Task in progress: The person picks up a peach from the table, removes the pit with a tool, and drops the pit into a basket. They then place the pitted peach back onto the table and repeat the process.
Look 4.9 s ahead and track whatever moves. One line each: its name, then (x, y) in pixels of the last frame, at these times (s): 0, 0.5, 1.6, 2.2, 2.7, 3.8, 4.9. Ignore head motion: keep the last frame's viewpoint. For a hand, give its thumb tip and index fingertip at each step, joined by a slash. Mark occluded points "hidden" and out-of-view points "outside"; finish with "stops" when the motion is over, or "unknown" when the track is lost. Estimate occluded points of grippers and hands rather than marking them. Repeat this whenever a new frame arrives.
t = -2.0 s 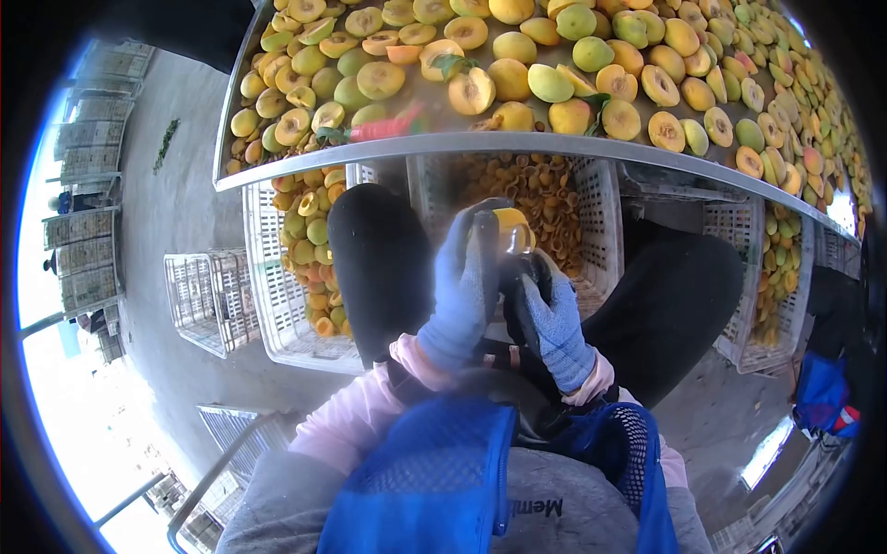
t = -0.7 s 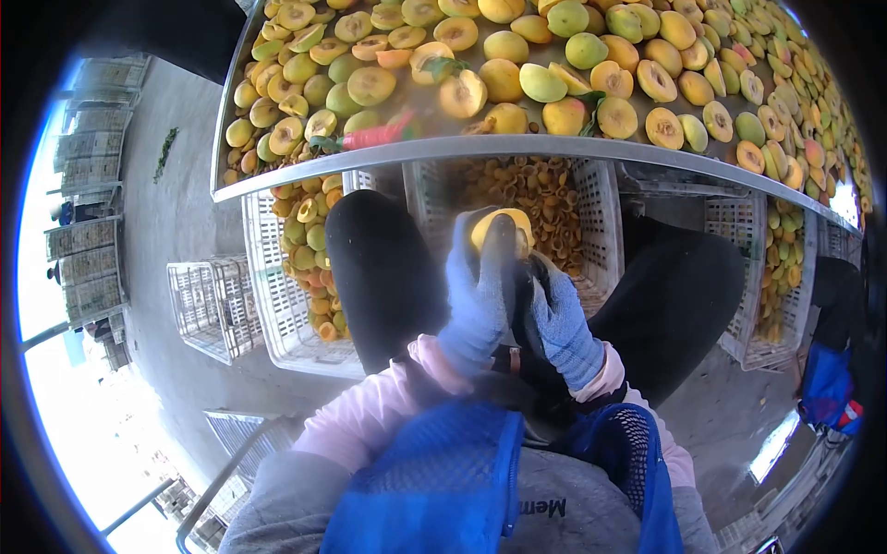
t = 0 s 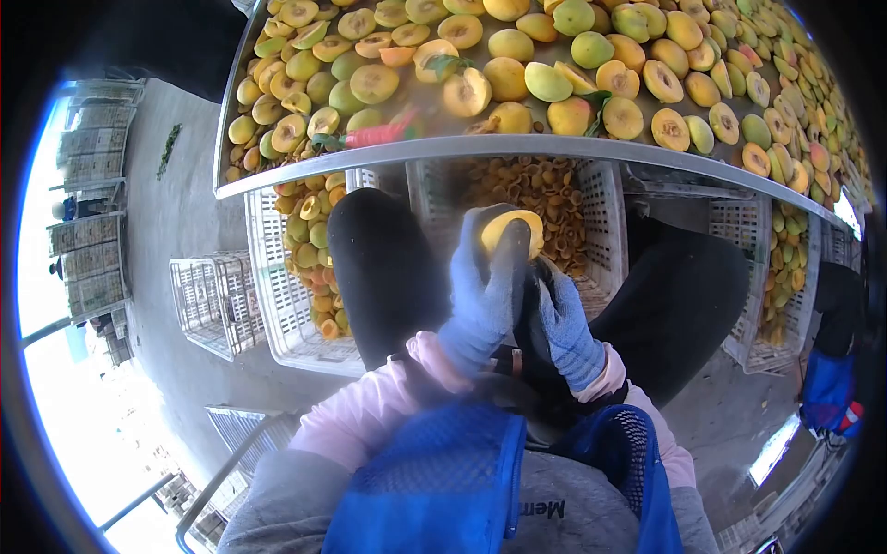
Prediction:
metal pitting tool with black handle: (527, 274) (508, 296) (503, 296) (534, 237) (524, 238) (525, 267) (521, 294)
yellow peach half: (511, 234) (507, 238) (357, 265) hidden hidden hidden hidden
orange-yellow peach half: (466, 93) (466, 93) (466, 93) (479, 95) (527, 201) (519, 246) (530, 267)
left hand: (525, 231)/(520, 214) (526, 237)/(543, 220) (318, 241)/(355, 219) (480, 102)/(469, 62) (513, 180)/(518, 165) (524, 218)/(540, 223) (532, 235)/(552, 250)
right hand: (527, 282)/(522, 259) (530, 277)/(494, 309) (534, 268)/(516, 307) (545, 239)/(514, 268) (515, 252)/(522, 234) (527, 273)/(501, 293) (542, 284)/(534, 333)

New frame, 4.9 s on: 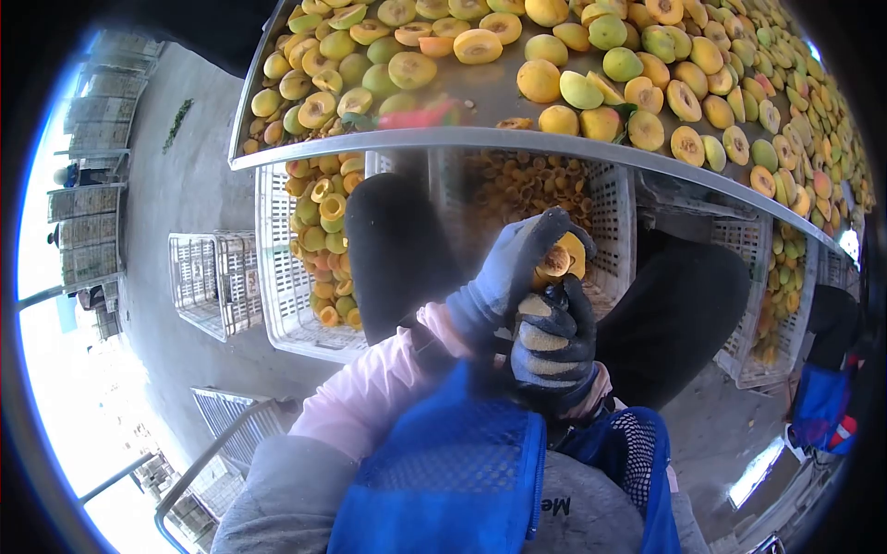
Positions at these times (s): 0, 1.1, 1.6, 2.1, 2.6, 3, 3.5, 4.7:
metal pitting tool with black handle: (553, 281) (564, 264) (567, 257) (571, 222) (586, 191) (587, 233) (550, 265) (548, 270)
orange-yellow peach half: (560, 258) (520, 259) hidden hidden hidden hidden hidden hidden
yellow-green peach half: (412, 69) (412, 69) (412, 69) (445, 65) (525, 198) (526, 215) (542, 230) (533, 235)
brown peach pit: (554, 259) (564, 244) (565, 231) hidden hidden hidden hidden hidden
left hand: (567, 225)/(581, 243) (495, 217)/(521, 224) (321, 188)/(301, 176) (460, 72)/(440, 40) (539, 174)/(535, 158) (547, 204)/(547, 190) (531, 202)/(545, 200) (549, 216)/(548, 218)
right hand: (571, 274)/(565, 319) (583, 258)/(571, 287) (581, 250)/(564, 286) (576, 226)/(547, 239) (550, 222)/(549, 196) (556, 246)/(564, 225) (540, 286)/(554, 275) (542, 278)/(519, 287)

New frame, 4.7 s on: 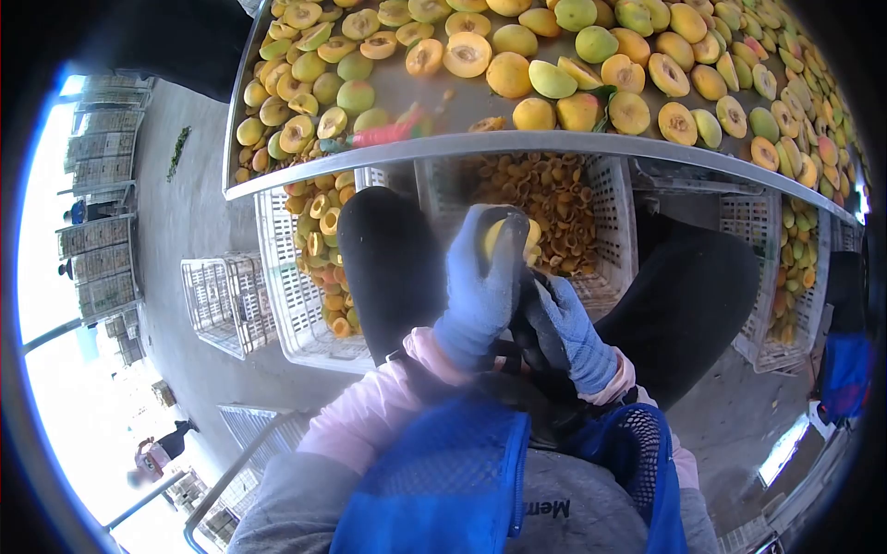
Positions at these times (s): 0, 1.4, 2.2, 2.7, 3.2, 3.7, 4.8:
metal pitting tool with black handle: (527, 277) (527, 245) (544, 235) (534, 214) (519, 220) (520, 257) (540, 282)
yellow-green peach half: (511, 240) (463, 266) hidden hidden hidden hidden hidden
green-skinned peach half: (356, 97) (356, 97) (356, 97) (405, 128) (496, 196) (508, 226) (501, 247)
left hand: (519, 221)/(522, 223) (436, 247)/(456, 235) (296, 238)/(287, 226) (389, 91)/(360, 70) (478, 182)/(489, 148) (495, 200)/(503, 182) (512, 240)/(516, 222)
right hand: (519, 286)/(499, 296) (505, 269)/(498, 262) (517, 260)/(518, 249) (520, 234)/(514, 233) (509, 253)/(519, 232) (508, 280)/(515, 257) (553, 263)/(543, 315)

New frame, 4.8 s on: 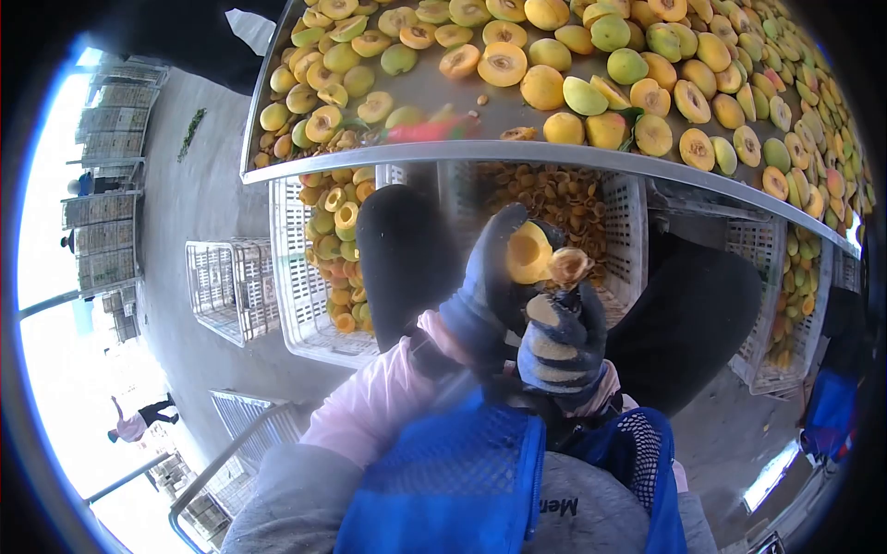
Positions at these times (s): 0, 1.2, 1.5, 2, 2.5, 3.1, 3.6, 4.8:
metal pitting tool with black handle: (567, 289) (536, 257) (538, 239) (564, 214) (524, 249) (535, 276) (540, 292) (572, 212)
pale yellow peach half: (374, 107) (374, 107) (372, 104) (458, 147) (522, 225) (534, 244) (535, 263) hidden
greenish peach half: (405, 119) (405, 119) (405, 119) (405, 119) (405, 119) (405, 119) (405, 119) (487, 159)
left hand: (544, 247)/(544, 231) (284, 221)/(285, 207) (363, 106)/(337, 99) (481, 122)/(466, 109) (518, 225)/(518, 175) (523, 217)/(544, 215) (535, 230)/(548, 243) (465, 137)/(493, 120)
right hand: (579, 272)/(569, 320) (513, 290)/(511, 287) (515, 261)/(517, 267) (556, 231)/(538, 231) (518, 269)/(525, 250) (521, 294)/(525, 266) (561, 274)/(553, 328) (570, 223)/(542, 239)

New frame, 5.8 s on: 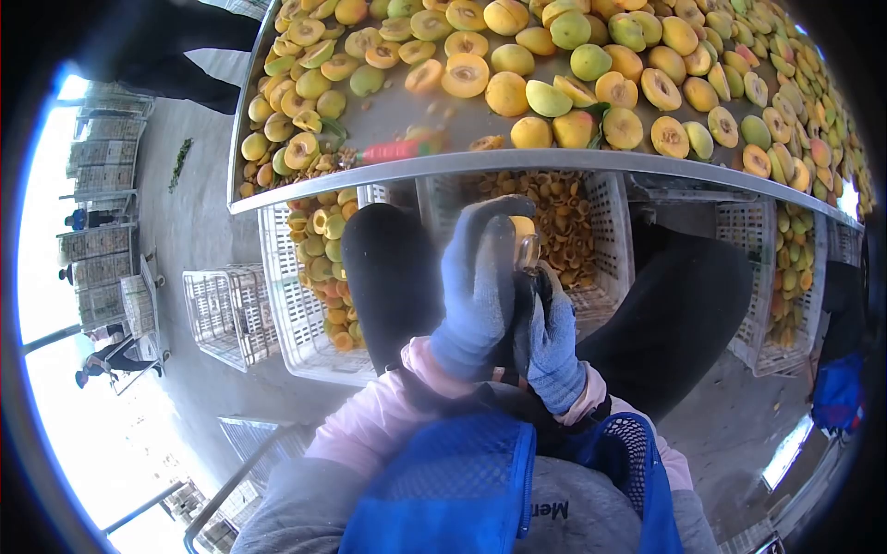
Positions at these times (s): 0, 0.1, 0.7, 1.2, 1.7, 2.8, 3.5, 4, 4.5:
metal pitting tool with black handle: (527, 266) (528, 266) (521, 279) (527, 265) (549, 231) (523, 262) (524, 274) (549, 288) (530, 251)
greenish peach half: (518, 237) (519, 237) (522, 251) (377, 242) hidden hidden hidden hidden hidden
small yellow-green peach half: (423, 137) (423, 137) (423, 137) (423, 137) hidden (514, 232) (524, 246) (509, 255) hidden
left hand: (501, 221)/(517, 207) (508, 222)/(521, 207) (533, 240)/(541, 234) (367, 226)/(366, 206) (444, 148)/(414, 127) (495, 210)/(514, 202) (517, 221)/(534, 228) (525, 252)/(520, 229) (320, 175)/(286, 162)
right hand: (518, 283)/(514, 265) (515, 286)/(512, 269) (533, 284)/(504, 322) (545, 258)/(536, 282) (555, 232)/(525, 254) (516, 278)/(517, 274) (514, 295)/(503, 278) (568, 272)/(552, 323) (540, 253)/(517, 278)

